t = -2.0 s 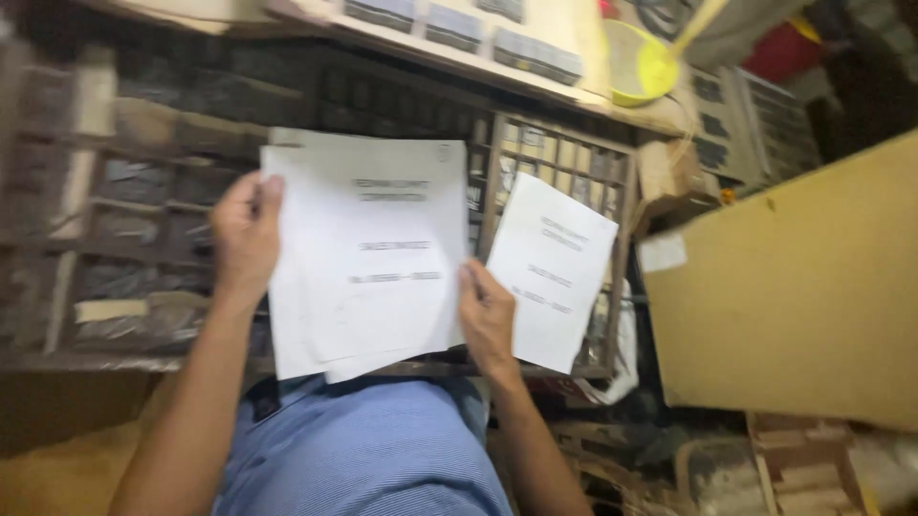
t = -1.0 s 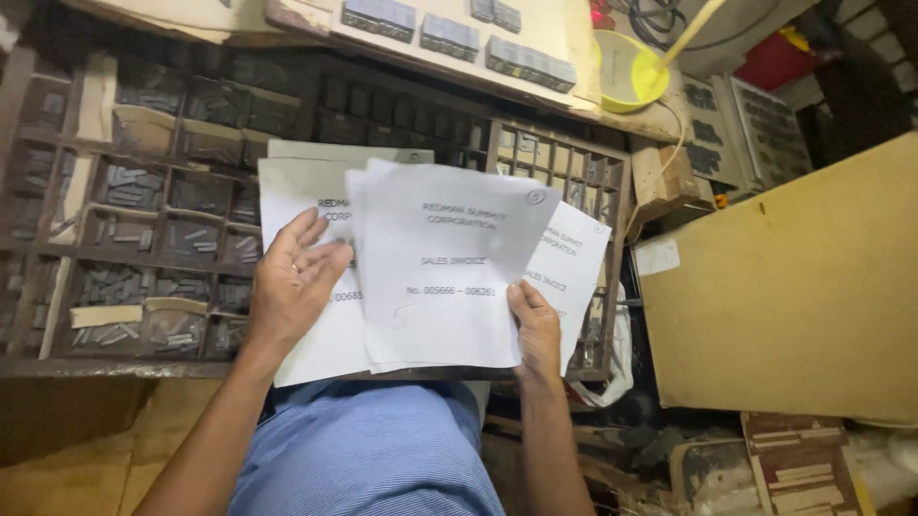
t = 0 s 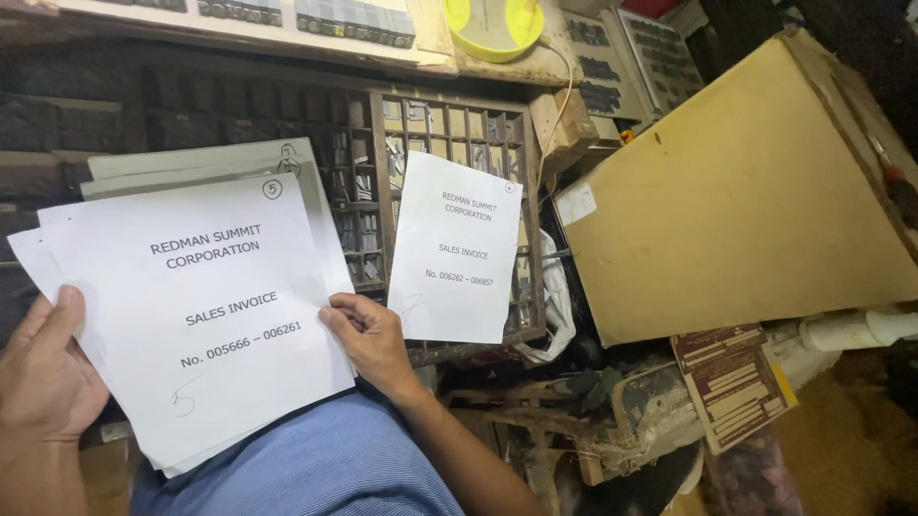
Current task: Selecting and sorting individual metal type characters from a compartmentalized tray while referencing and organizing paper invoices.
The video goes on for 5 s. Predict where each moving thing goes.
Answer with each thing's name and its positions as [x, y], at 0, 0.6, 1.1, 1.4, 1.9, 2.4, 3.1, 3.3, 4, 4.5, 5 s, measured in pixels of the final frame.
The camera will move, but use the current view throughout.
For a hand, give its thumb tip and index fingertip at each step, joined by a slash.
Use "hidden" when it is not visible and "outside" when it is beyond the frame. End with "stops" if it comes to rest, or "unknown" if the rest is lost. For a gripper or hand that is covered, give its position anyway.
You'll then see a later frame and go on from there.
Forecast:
invoice sheet No. 005666–006261: [208, 315] [206, 318] [343, 263] [413, 246] [414, 250] [371, 275] [354, 310] [255, 329] [248, 333] [129, 365] [5, 403]
invoice sheet No. 003282–003877: [36, 261] [29, 266] [187, 328] [188, 320] [181, 327] [172, 332] [169, 334] [138, 299] [125, 260] [60, 240] outside
left hand: [70, 292]/[88, 258] [69, 294]/[92, 263] [57, 292]/[84, 269] [28, 301]/[62, 278] [15, 305]/[64, 276] [16, 302]/[59, 278] [18, 301]/[51, 283] [37, 300]/[69, 274] outside/[66, 269] [23, 327]/[17, 320] outside
right hand: [323, 315]/[324, 301] [323, 314]/[323, 303] [419, 271]/[418, 261] [470, 266]/[473, 257] [465, 268]/[471, 256] [427, 282]/[432, 271] [413, 289]/[412, 279] [326, 304]/[333, 291] [320, 313]/[334, 292] [270, 337]/[277, 313] [337, 336]/[356, 304]

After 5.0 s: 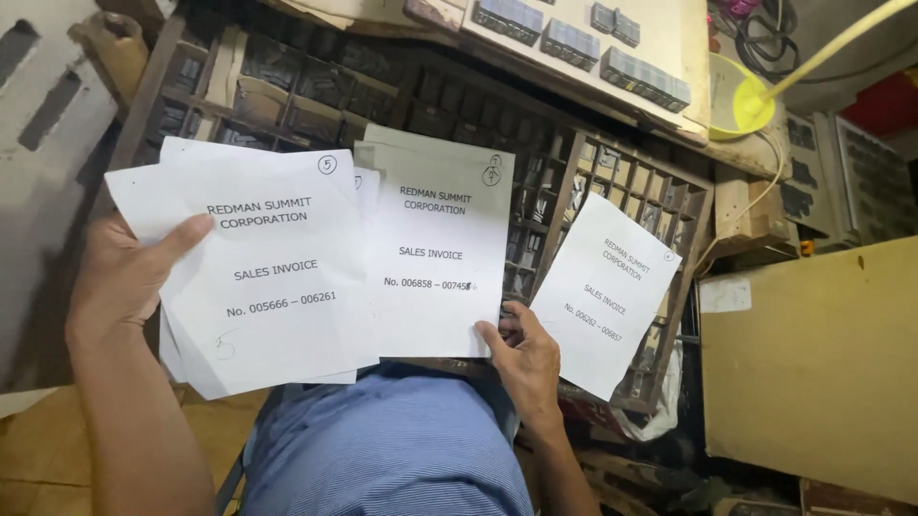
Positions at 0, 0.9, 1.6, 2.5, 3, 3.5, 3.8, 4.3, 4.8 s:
invoice sheet No. 005666–006261: [251, 275] [245, 269] [248, 267] [270, 304] [220, 283] [174, 319] [290, 293] [321, 292] [222, 282]
invoice sheet No. 003282–003877: [258, 158] [247, 149] [240, 149] [271, 175] [204, 174] [123, 174] [303, 172] [344, 172] [407, 265]
left hand: [206, 224]/[195, 208] [201, 220]/[190, 200] [201, 220]/[189, 200] [196, 219]/[195, 207] [99, 232]/[89, 195] [144, 204]/[140, 190] [268, 206]/[262, 217] [223, 191]/[244, 179] [136, 207]/[127, 173]
right hand: [482, 324]/[503, 304] [496, 321]/[500, 304] [497, 321]/[499, 306] [500, 324]/[507, 297] [573, 457]/[577, 454] [443, 378]/[440, 337] [397, 369]/[413, 281] [406, 325]/[410, 301] [471, 295]/[480, 273]

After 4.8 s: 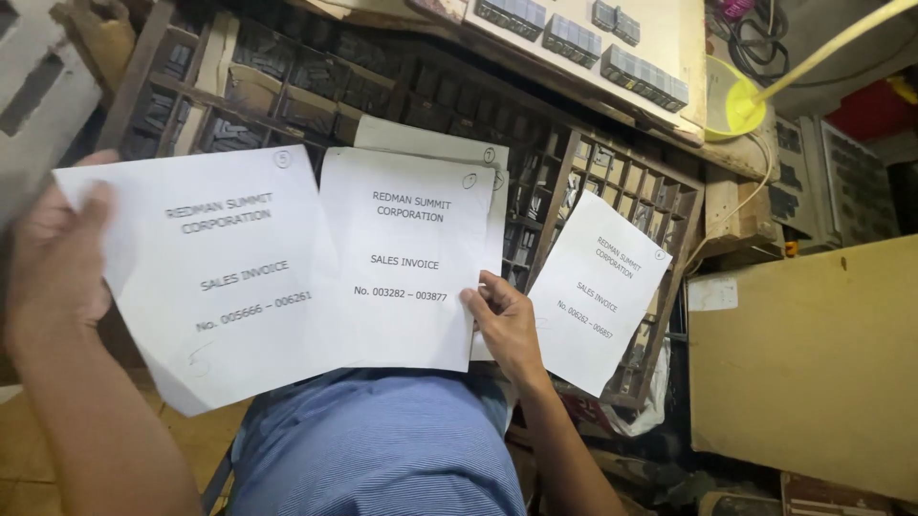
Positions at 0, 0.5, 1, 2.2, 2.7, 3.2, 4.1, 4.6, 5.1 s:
invoice sheet No. 005666–006261: [212, 275] [211, 274] [219, 276] [222, 276] [384, 278] [402, 264] [409, 245] [413, 255] [390, 273]
invoice sheet No. 003282–003877: [402, 261] [404, 262] [406, 262] [404, 264] [441, 213] [338, 187] hidden hidden hidden
invoice stack topped by No. 006858: [445, 143] [445, 143] [445, 143] [445, 143] [445, 143] [445, 143] [450, 146] [454, 147] [426, 182]
left hand: [124, 196]/[115, 161] [145, 214]/[126, 200] [147, 213]/[135, 203] [142, 211]/[132, 202] [326, 201]/[313, 213] [363, 204]/[329, 158] [382, 225]/[348, 165] [407, 227]/[362, 168] [363, 224]/[343, 200]
right hand: [466, 291]/[475, 270] [467, 291]/[480, 269] [466, 291]/[480, 269] [463, 293]/[478, 268] [465, 287]/[447, 281] [475, 278]/[472, 265] [485, 270]/[498, 253] [501, 272]/[525, 246] [632, 316]/[648, 325]

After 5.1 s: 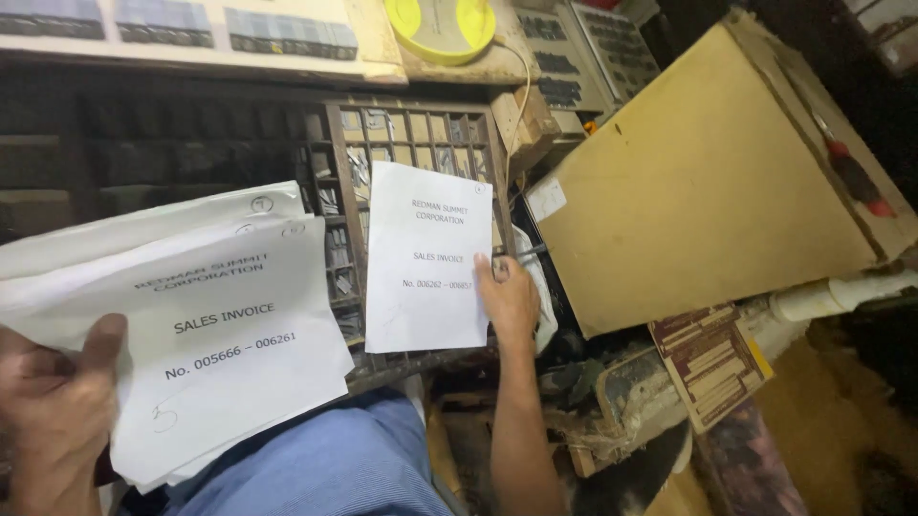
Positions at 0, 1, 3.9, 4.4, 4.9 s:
invoice sheet No. 005666–006261: [215, 337] [441, 276] [409, 238] stops
invoice stack topped by No. 006858: [186, 229] [417, 179] [405, 150] [405, 150] hidden
left hand: [117, 314]/[74, 299] [397, 249]/[370, 198] unknown
right hand: [472, 260]/[496, 258] [489, 270]/[496, 252] [508, 312]/[509, 293] [515, 301]/[522, 280] [227, 316]/[223, 323]

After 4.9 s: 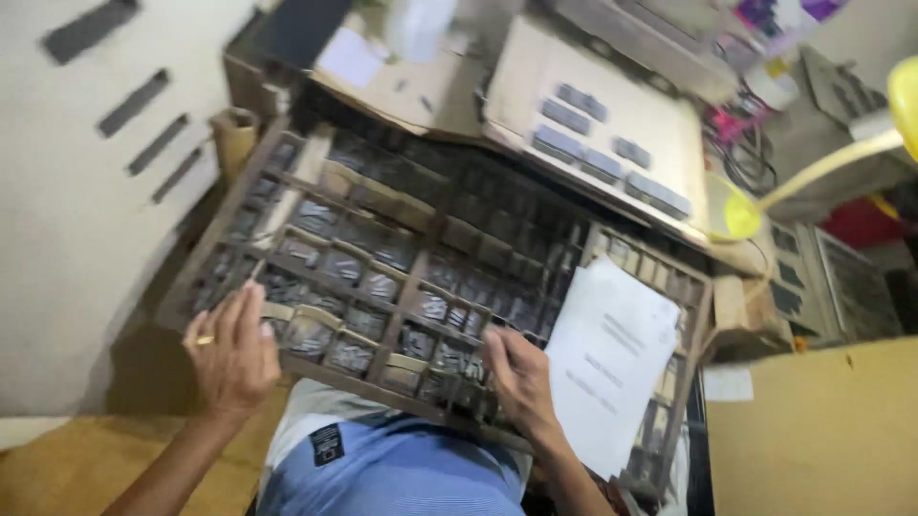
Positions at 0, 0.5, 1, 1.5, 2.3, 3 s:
right hand: [489, 330]/[482, 333] [395, 146]/[397, 143] [400, 156]/[416, 167] [379, 142]/[383, 139] [398, 131]/[405, 125] [376, 140]/[385, 140]

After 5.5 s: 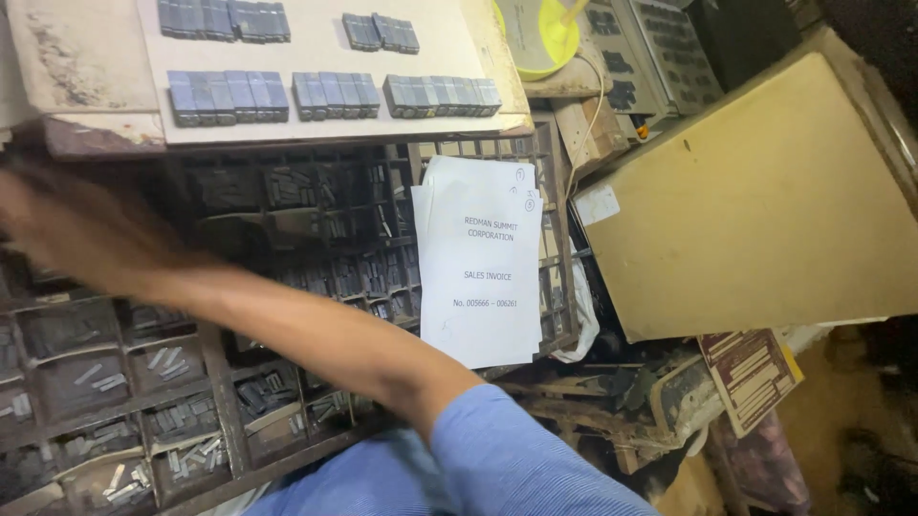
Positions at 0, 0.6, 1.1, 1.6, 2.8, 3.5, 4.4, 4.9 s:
small metal type pieces: hidden [125, 461] [136, 479] [179, 449] [134, 508] [139, 474] hidden hidden
left hand: [87, 457]/[74, 430] [134, 491]/[111, 460] outside/[118, 498] outside/[108, 478] outside/[121, 498] [165, 489]/[114, 438] unknown
right hand: [8, 202]/[8, 229] [137, 457]/[125, 447] [169, 462]/[144, 456] [197, 443]/[191, 429] [160, 507]/[149, 497] [129, 472]/[144, 474] unknown

